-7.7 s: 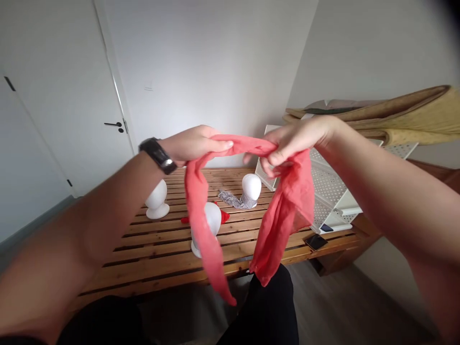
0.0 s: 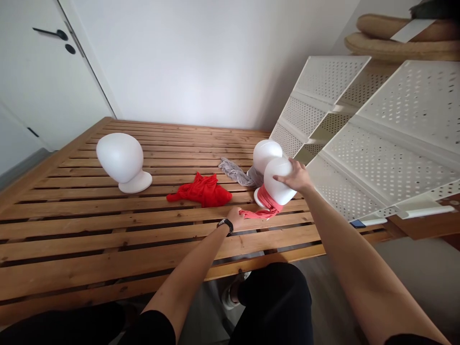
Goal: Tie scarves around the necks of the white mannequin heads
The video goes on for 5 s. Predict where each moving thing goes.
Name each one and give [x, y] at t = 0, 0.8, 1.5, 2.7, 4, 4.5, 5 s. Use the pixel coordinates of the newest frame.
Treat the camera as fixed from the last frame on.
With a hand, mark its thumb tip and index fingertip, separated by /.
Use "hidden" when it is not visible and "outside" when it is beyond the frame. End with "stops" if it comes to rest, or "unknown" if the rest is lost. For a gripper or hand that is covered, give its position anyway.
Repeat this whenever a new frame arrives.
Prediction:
white mannequin head: [277, 182] [281, 184] [285, 188] stops
white mannequin head: [122, 161] [122, 161] [127, 163] [192, 211] [186, 225] stops
bright red scarf: [203, 192] [203, 192] [203, 192] [254, 143] hidden hidden hidden
left hand: [244, 215]/[245, 216] [175, 167]/[170, 158] [147, 149]/[117, 142] [209, 207]/[185, 182] unknown
right hand: [275, 177]/[290, 159] [277, 194]/[297, 171] [211, 209]/[216, 200] [281, 55]/[280, 72] unknown

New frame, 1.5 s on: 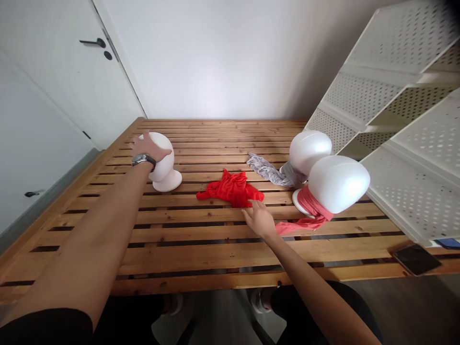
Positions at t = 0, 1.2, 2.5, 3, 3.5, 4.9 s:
white mannequin head: [160, 161] [229, 215] [224, 232] stops
bright red scarf: [233, 190] [340, 135] hidden hidden hidden hidden
left hand: [178, 146]/[151, 140] [249, 212]/[222, 182] unknown
right hand: [244, 210]/[249, 201] outside unknown

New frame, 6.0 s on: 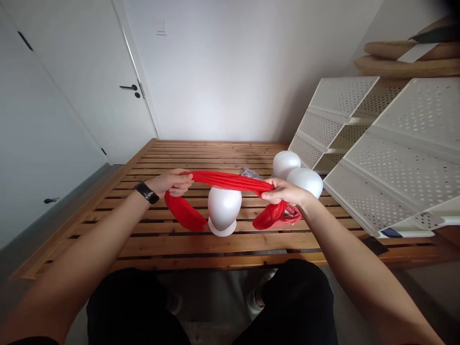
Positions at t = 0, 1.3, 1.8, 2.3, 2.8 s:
bright red scarf: [224, 180] [205, 200] [232, 199] [219, 164] [233, 152]
left hand: [195, 175]/[184, 184] [186, 152]/[215, 192] [224, 258]/[235, 246] [224, 165]/[211, 193] [249, 57]/[253, 89]
right hand: [261, 198]/[267, 197] [237, 192]/[261, 187] [265, 160]/[276, 157] [263, 192]/[273, 186] [203, 258]/[191, 217]

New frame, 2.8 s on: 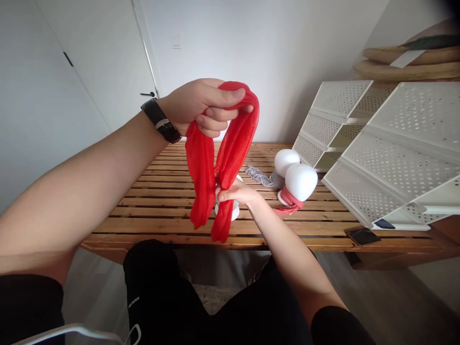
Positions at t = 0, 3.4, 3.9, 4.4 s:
bright red scarf: [231, 139] [215, 180] [225, 202] [235, 226]
left hand: [239, 92]/[241, 107] [205, 168]/[208, 178] unknown

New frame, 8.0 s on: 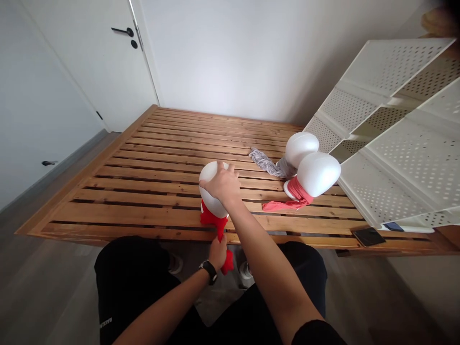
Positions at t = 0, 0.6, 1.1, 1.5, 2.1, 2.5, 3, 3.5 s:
white mannequin head: [215, 189] [227, 188] [349, 206] [329, 208] [333, 209] [337, 209] stops
bright red scarf: hidden hidden [325, 234] [308, 227] stops
right hand: [201, 182]/[220, 162] [221, 179]/[241, 159] [348, 193]/[378, 175] [331, 196]/[351, 183] [337, 195]/[360, 179] [244, 236]/[249, 217] [236, 245]/[240, 215] [235, 245]/[241, 216]

